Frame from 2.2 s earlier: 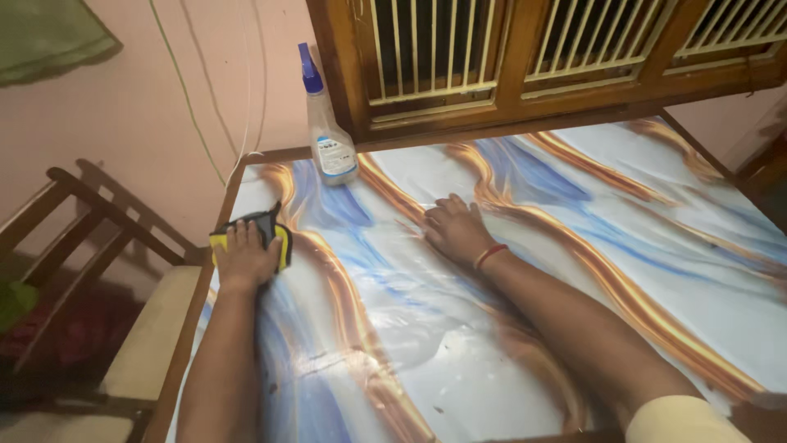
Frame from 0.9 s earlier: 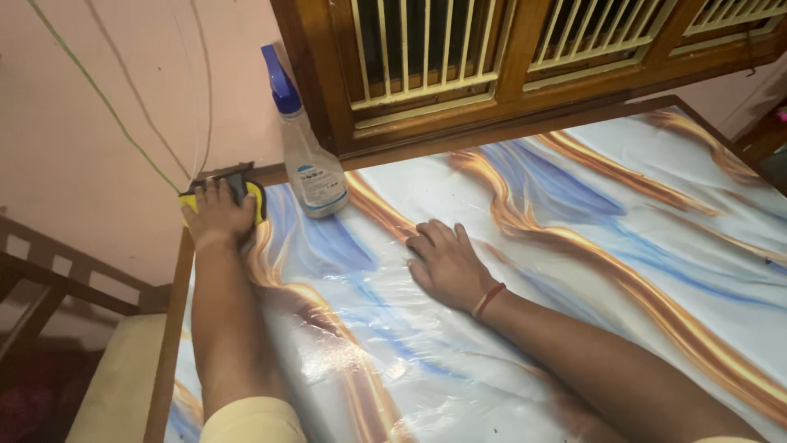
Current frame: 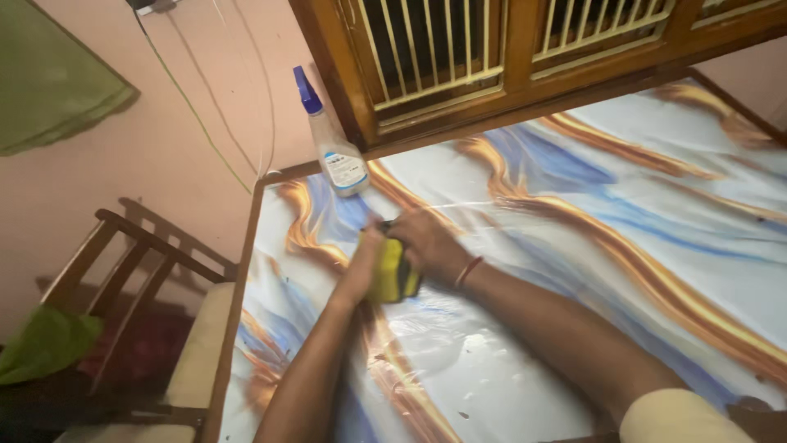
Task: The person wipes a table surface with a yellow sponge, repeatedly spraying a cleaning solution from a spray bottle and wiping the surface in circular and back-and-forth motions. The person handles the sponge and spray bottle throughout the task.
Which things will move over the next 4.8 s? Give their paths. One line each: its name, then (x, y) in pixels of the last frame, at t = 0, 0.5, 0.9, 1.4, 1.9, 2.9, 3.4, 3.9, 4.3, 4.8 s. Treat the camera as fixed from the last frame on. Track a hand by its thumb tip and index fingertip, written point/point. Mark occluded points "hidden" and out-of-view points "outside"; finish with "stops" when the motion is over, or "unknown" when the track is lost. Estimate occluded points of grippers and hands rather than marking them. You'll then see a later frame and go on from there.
yellow and black cleaning sponge cloth: (393, 266) (478, 208) (545, 158) (424, 161) (450, 227) (539, 145) (479, 145) (641, 164) (591, 209) (520, 148)
left hand: (374, 233)/(372, 215) (390, 209)/(382, 192) (409, 208)/(384, 186) (409, 207)/(382, 185) (410, 212)/(384, 186) (410, 211)/(386, 190) (407, 212)/(385, 191) (408, 213)/(385, 191) (421, 205)/(398, 187) (457, 184)/(438, 161)
right hand: (402, 251)/(390, 236) (434, 233)/(437, 210) (492, 154)/(512, 133) (389, 171)/(391, 150) (419, 258)/(409, 224) (483, 146)/(492, 121) (445, 162)/(449, 153) (594, 166)/(606, 145) (551, 237)/(555, 220) (490, 164)/(496, 139)

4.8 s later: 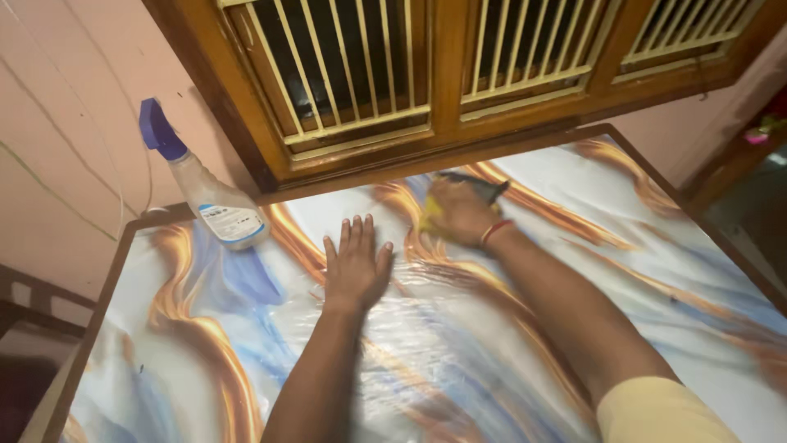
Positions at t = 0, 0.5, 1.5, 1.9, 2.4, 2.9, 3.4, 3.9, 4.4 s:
yellow and black cleaning sponge cloth: (460, 203) (578, 155) (563, 240) (384, 282) (405, 288) (629, 235) (722, 274) (499, 274) (333, 297)
left hand: (388, 246)/(366, 215) (390, 248)/(366, 219) (387, 243)/(359, 214) (343, 278)/(315, 243) (344, 302)/(314, 261) (351, 311)/(316, 267) (352, 311)/(316, 267) (352, 306)/(323, 264) (309, 306)/(292, 273)
right hand: (426, 221)/(433, 190) (541, 151)/(561, 141) (508, 233)/(535, 220) (324, 303)/(333, 282) (366, 320)/(357, 279) (580, 236)/(589, 210) (673, 241)/(721, 228) (435, 269)/(464, 254) (275, 336)/(265, 287)

